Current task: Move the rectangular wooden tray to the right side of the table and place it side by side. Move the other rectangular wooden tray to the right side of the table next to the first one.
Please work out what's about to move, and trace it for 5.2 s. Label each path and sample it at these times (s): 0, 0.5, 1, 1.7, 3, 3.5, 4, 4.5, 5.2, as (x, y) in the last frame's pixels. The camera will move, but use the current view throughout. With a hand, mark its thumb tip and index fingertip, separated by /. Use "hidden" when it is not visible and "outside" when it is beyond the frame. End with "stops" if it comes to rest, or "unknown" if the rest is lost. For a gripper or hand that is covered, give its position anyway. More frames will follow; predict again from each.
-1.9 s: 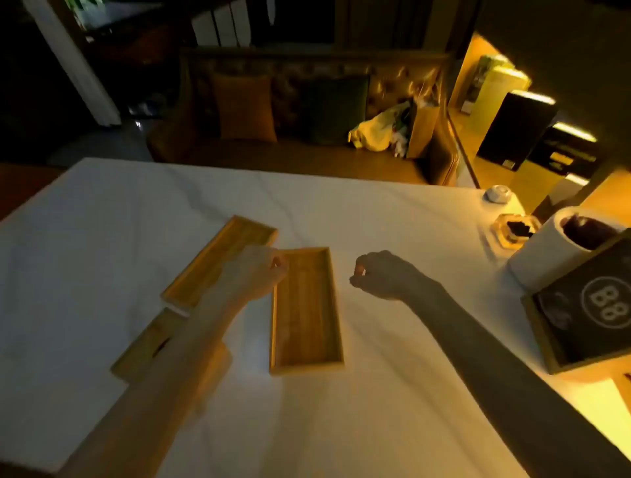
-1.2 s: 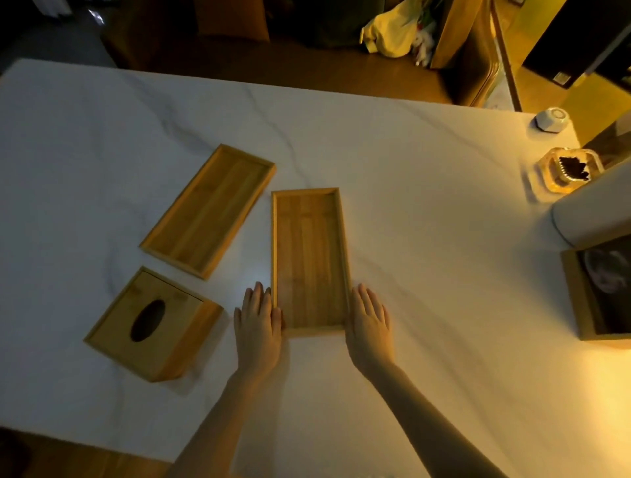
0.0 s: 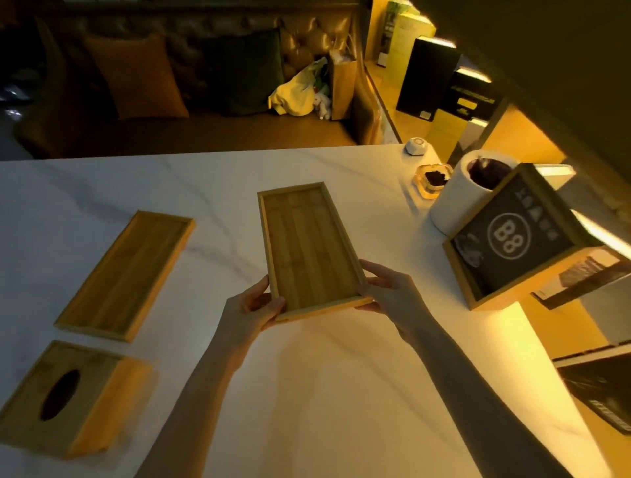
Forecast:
rectangular wooden tray: (309, 248) (402, 242) (415, 250) (416, 256) stops
left hand: (282, 300)/(280, 273) (384, 282)/(376, 260) (398, 284)/(390, 263) (401, 287)/(395, 276) (409, 291)/(400, 286) (409, 288)/(399, 284) (387, 283)/(382, 296) (228, 268)/(227, 260) (80, 294)/(75, 269)
right hand: (354, 283)/(354, 259) (449, 285)/(444, 261) (459, 295)/(452, 274) (460, 303)/(456, 290) (436, 336)/(443, 302) (435, 341)/(441, 308) (423, 284)/(419, 287) (265, 257)/(269, 261) (134, 303)/(161, 272)

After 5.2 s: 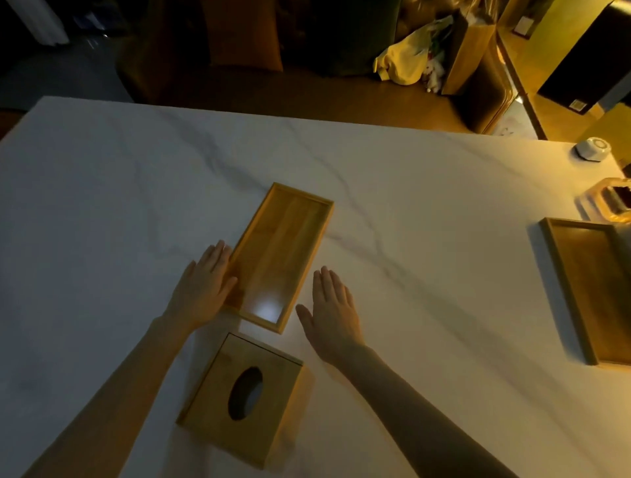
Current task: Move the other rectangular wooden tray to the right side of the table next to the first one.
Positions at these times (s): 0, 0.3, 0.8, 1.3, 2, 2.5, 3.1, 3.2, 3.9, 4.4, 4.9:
rectangular wooden tray: (278, 254) (278, 254) (283, 243) (378, 221) (545, 251) (536, 269) (533, 275) (533, 276) (536, 276) (549, 277) (551, 282)
left hand: (233, 275)/(226, 245) (226, 276)/(226, 262) (237, 257)/(238, 241) (332, 247)/(326, 223) (507, 280)/(498, 258) (500, 294)/(485, 274) (490, 300)/(476, 282) (490, 302)/(474, 283) (491, 306)/(476, 288) (499, 319)/(478, 296) (504, 332)/(474, 315)
right hand: (298, 300)/(320, 267) (277, 305)/(302, 276) (295, 290)/(295, 266) (417, 283)/(416, 245) (596, 320)/(587, 281) (576, 327)/(566, 294) (567, 330)/(558, 299) (567, 331)/(558, 300) (570, 331)/(560, 321) (568, 346)/(560, 323) (565, 378)/(558, 354)

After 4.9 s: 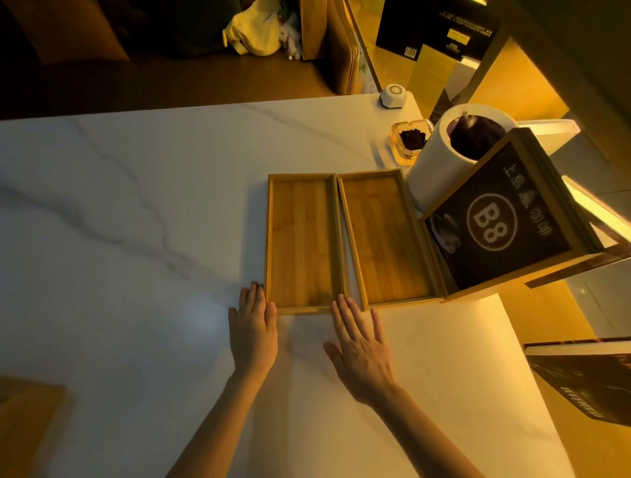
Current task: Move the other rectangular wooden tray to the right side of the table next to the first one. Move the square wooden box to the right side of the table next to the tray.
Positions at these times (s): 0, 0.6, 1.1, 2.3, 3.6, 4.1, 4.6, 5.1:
square wooden tissue box: (24, 423) (24, 423) (24, 423) (24, 423) (146, 318) (318, 293) (423, 329) (434, 345)
left hand: (271, 302)/(260, 289) (285, 307)/(271, 291) (288, 309)/(273, 293) outside outside/(14, 403) (250, 319)/(247, 361) (403, 333)/(395, 353) (418, 337)/(413, 362)
right hand: (326, 332)/(339, 307) (342, 332)/(351, 302) (347, 330)/(354, 307) (50, 339)/(71, 324) (101, 364)/(129, 342) (354, 343)/(360, 314) (499, 390)/(485, 357) (519, 413)/(496, 371)

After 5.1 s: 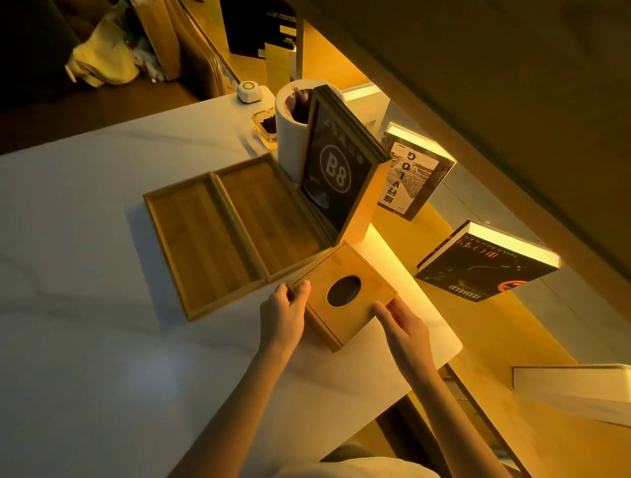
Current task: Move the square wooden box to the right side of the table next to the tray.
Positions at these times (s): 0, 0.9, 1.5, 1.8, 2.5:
square wooden tissue box: (344, 292) (344, 295) (343, 292) (352, 279) (382, 255)
left hand: (304, 280)/(304, 301) (337, 319)/(298, 280) (331, 306)/(301, 270) (340, 292)/(314, 253) (367, 268)/(343, 234)
right hand: (377, 300)/(373, 284) (360, 321)/(381, 283) (353, 319)/(381, 285) (360, 306)/(389, 274) (392, 277)/(414, 248)

